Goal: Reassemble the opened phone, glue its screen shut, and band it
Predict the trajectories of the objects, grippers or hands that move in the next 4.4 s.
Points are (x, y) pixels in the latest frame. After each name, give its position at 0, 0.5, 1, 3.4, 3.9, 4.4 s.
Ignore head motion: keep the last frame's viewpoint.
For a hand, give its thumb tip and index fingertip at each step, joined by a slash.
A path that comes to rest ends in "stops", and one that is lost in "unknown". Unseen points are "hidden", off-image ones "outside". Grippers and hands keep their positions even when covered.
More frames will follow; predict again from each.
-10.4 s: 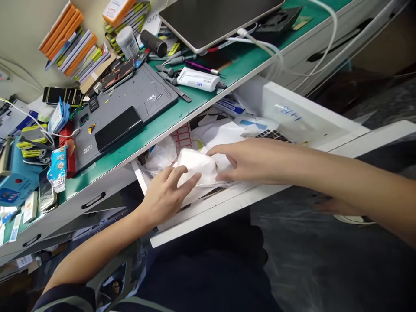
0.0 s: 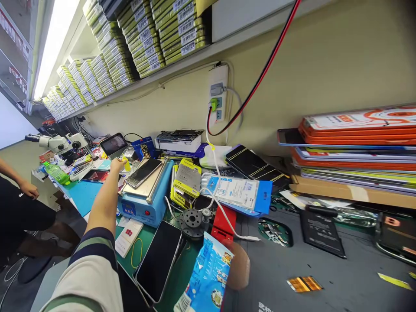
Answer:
yellow squeeze bottle: (126, 163) (146, 196) hidden (145, 224) (150, 223) (156, 223)

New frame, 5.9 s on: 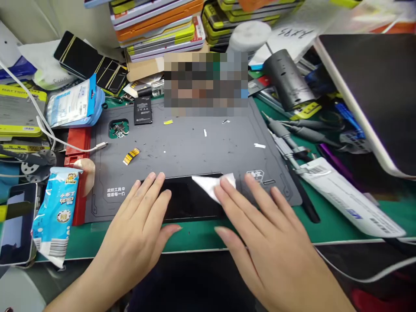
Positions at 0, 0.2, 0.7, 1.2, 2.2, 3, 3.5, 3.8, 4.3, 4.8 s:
white cleaning wipe: (213, 185) (208, 175) (220, 175) (217, 196) (220, 210) (162, 212) (156, 212) (147, 216) (141, 209) (137, 197)
black curved-screen smartphone: (187, 198) (187, 199) (190, 197) (186, 194) (189, 196) (194, 207) (188, 203) stops
left hand: (176, 221)/(169, 196) (175, 217)/(165, 188) (176, 218)/(164, 190) (171, 218)/(174, 184) (168, 224)/(171, 186) (158, 219)/(167, 188) (146, 232)/(137, 209) (131, 271)/(126, 265) (158, 277)/(166, 267) (159, 255)/(160, 235)
right hand: (220, 229)/(215, 191) (201, 210)/(198, 178) (222, 208)/(214, 175) (227, 239)/(221, 200) (225, 247)/(214, 217) (176, 256)/(155, 223) (171, 253)/(148, 224) (170, 250)/(143, 226) (159, 237)/(137, 211) (159, 223)/(133, 201)

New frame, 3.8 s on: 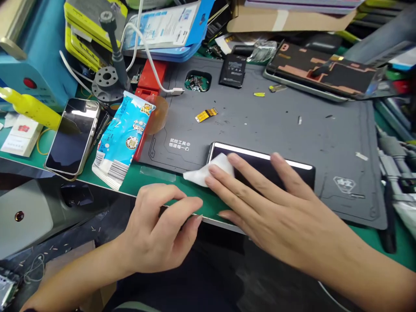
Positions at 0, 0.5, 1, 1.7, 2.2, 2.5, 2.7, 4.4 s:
white cleaning wipe: (209, 171) (204, 162) (208, 146) (292, 197) (220, 146) (220, 147) (252, 153) (275, 151)
black curved-screen smartphone: (261, 173) (261, 173) (261, 173) (260, 172) (246, 172) (245, 171) (252, 172) (252, 167)
left hand: (190, 212)/(195, 203) (211, 228)/(224, 223) (207, 212)/(219, 194) (200, 210)/(210, 191) (202, 209)/(209, 182) (200, 210)/(208, 187) (199, 209)/(207, 189) (194, 206)/(210, 187)
right hand: (224, 211)/(208, 177) (215, 195)/(200, 162) (225, 181)/(204, 148) (278, 245)/(251, 218) (236, 185)/(217, 150) (229, 190)/(214, 154) (257, 192)/(245, 154) (250, 189)/(262, 152)

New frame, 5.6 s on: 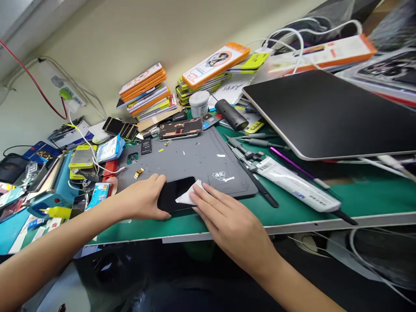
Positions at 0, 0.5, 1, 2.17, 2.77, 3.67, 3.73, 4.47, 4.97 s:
white cleaning wipe: (190, 193) (183, 205) (155, 276) (165, 208) (158, 239) (149, 203) (148, 201) (187, 213) (186, 213)
black curved-screen smartphone: (176, 195) (171, 222) (169, 231) (167, 225) (171, 222) (158, 239) (160, 237) (178, 241) (166, 228)
left hand: (167, 217)/(163, 193) (179, 211)/(173, 210) (163, 232)/(173, 231) (165, 215)/(169, 215) (137, 209)/(171, 205) (160, 255)/(163, 210) (160, 254)/(165, 213) (163, 238)/(180, 238) (152, 236)/(150, 212)
right hand: (203, 207)/(190, 194) (196, 226)/(184, 209) outside/(151, 292) (177, 224)/(163, 213) (171, 290)/(147, 259) (171, 229)/(141, 212) (174, 224)/(142, 207) (200, 212)/(181, 213) (183, 236)/(185, 217)

